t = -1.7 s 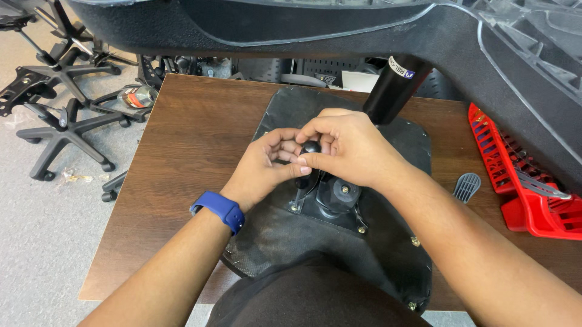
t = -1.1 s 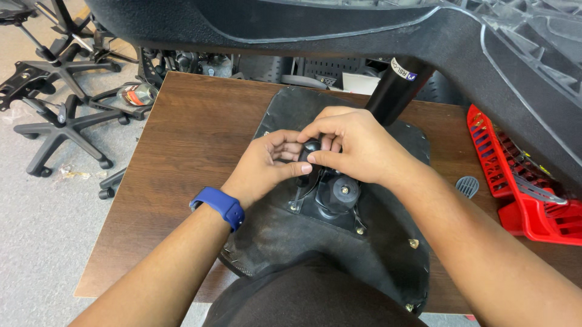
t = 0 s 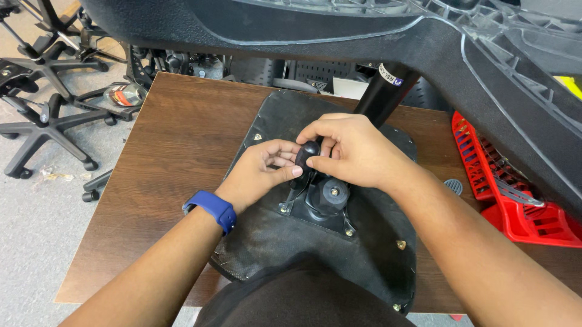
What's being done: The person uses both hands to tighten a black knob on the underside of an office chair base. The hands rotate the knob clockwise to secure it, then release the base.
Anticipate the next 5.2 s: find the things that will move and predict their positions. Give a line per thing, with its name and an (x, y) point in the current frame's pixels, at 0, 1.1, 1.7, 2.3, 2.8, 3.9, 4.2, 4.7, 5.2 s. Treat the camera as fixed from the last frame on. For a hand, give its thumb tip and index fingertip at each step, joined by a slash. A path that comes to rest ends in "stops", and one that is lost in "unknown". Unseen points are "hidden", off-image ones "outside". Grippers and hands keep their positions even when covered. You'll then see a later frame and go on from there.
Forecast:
black-handled screwdriver: (303, 166) (306, 174) (305, 175) (307, 178) (304, 180) (300, 181) (299, 181) (301, 180) (307, 176)
left hand: (301, 171)/(304, 152) (280, 217)/(279, 208) (276, 223)/(284, 207) stops
right hand: (311, 165)/(303, 144) (317, 167)/(317, 145) (314, 165)/(312, 146) (314, 168)/(312, 148) (307, 174)/(305, 154) (300, 174)/(301, 152) (300, 175)/(301, 154) (302, 169)/(306, 148) (311, 158)/(321, 141)

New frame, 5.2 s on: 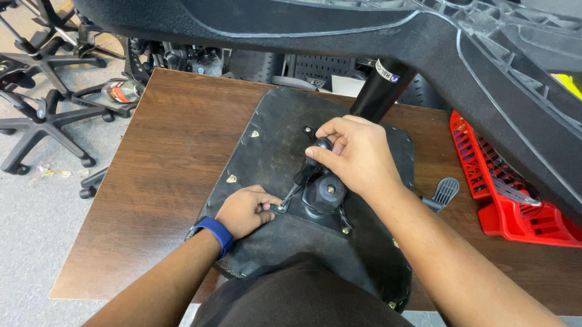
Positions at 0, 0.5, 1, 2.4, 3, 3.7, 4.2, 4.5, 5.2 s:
black-handled screwdriver: (305, 173) (296, 179) (287, 169) (288, 174) (290, 176) (294, 179) stops
left hand: (272, 220)/(283, 204) (275, 219)/(281, 205) (286, 195)/(285, 194) (290, 205)/(280, 207) stops
right hand: (309, 154)/(319, 137) (286, 163)/(312, 152) (288, 155)/(294, 134) (298, 155)/(293, 142) (296, 159)/(280, 140) (294, 171)/(293, 147) (294, 170)/(294, 146) stops

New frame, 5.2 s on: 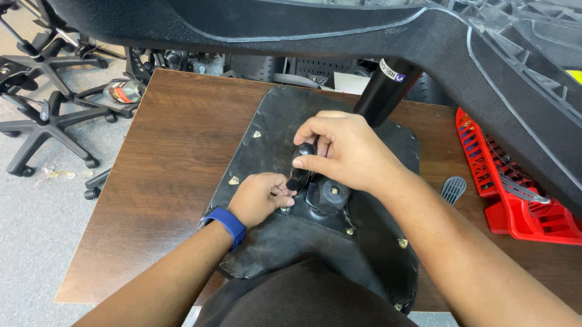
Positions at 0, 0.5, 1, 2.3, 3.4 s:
left hand: (292, 202)/(284, 199) (291, 199)/(283, 200) (291, 204)/(284, 204) (284, 211)/(281, 212) (267, 193)/(266, 188)
right hand: (297, 164)/(298, 143) (302, 173)/(296, 142) (296, 175)/(302, 149) (317, 157)/(323, 144) (327, 180)/(322, 156)

